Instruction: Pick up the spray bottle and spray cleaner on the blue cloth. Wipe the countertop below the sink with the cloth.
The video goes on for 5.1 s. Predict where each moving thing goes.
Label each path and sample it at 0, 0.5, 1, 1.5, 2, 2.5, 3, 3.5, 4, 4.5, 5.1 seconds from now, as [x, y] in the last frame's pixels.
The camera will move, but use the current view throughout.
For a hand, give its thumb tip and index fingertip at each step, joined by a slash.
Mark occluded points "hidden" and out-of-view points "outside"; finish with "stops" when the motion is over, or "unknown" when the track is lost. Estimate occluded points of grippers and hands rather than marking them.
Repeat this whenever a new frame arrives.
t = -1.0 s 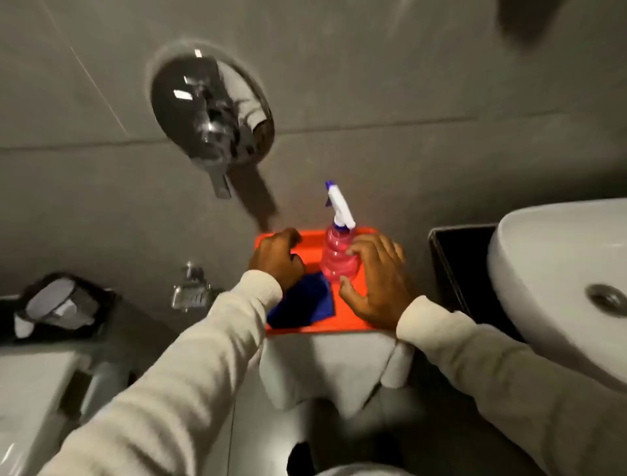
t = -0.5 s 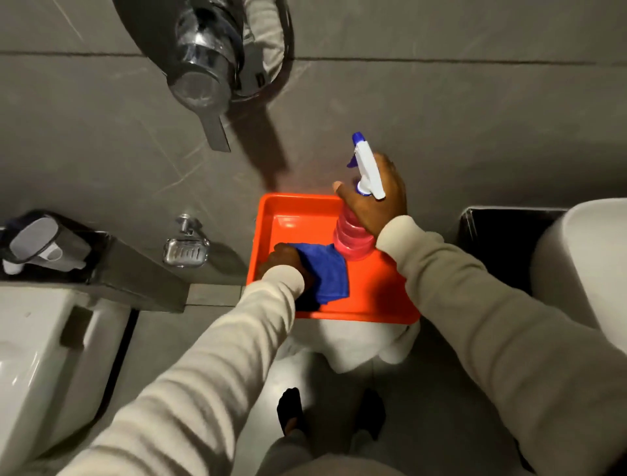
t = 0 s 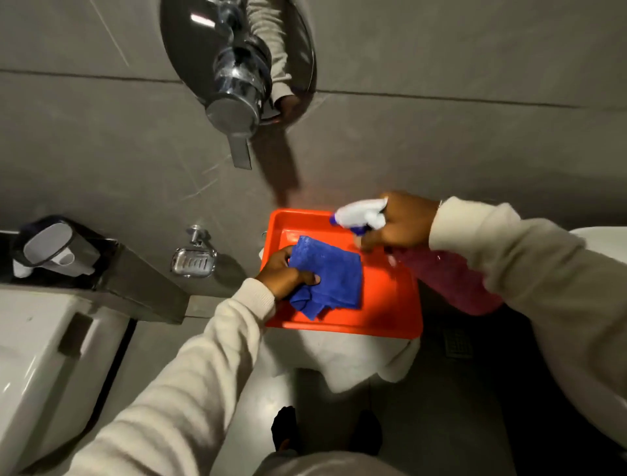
pink spray bottle: [426, 260] [446, 310] [442, 295] [365, 233] stops
blue cloth: [326, 277] [336, 300] [326, 303] [313, 308] [442, 381] [584, 461] outside outside outside outside outside
left hand: [321, 283]/[314, 258] [326, 310]/[330, 268] [313, 311]/[317, 274] [293, 311]/[304, 278] [419, 372]/[436, 354] outside outside outside outside outside outside
right hand: [362, 243]/[337, 218] [366, 294]/[358, 274] [380, 265]/[374, 243] [365, 196]/[366, 191] [473, 374]/[445, 344] [563, 462]/[602, 450] outside/[617, 458] outside outside outside outside

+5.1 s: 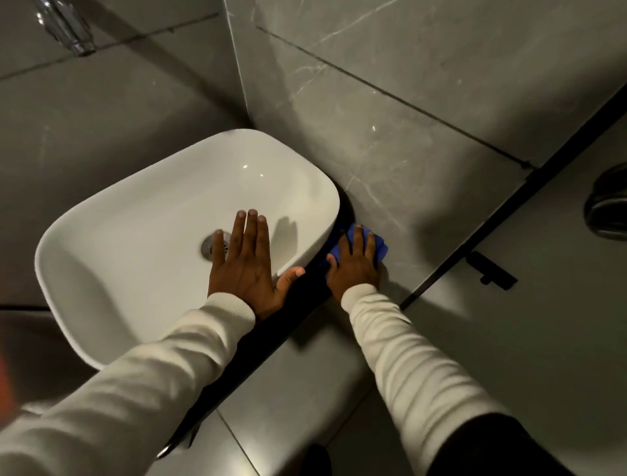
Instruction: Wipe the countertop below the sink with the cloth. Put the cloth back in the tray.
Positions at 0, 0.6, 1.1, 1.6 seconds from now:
blue cloth: [359, 249] [199, 385] [93, 465] outside
left hand: [297, 265]/[259, 216] [129, 385]/[82, 333] outside/[77, 467] outside
right hand: [333, 256]/[346, 237] [159, 433]/[202, 389] outside/[119, 472] outside

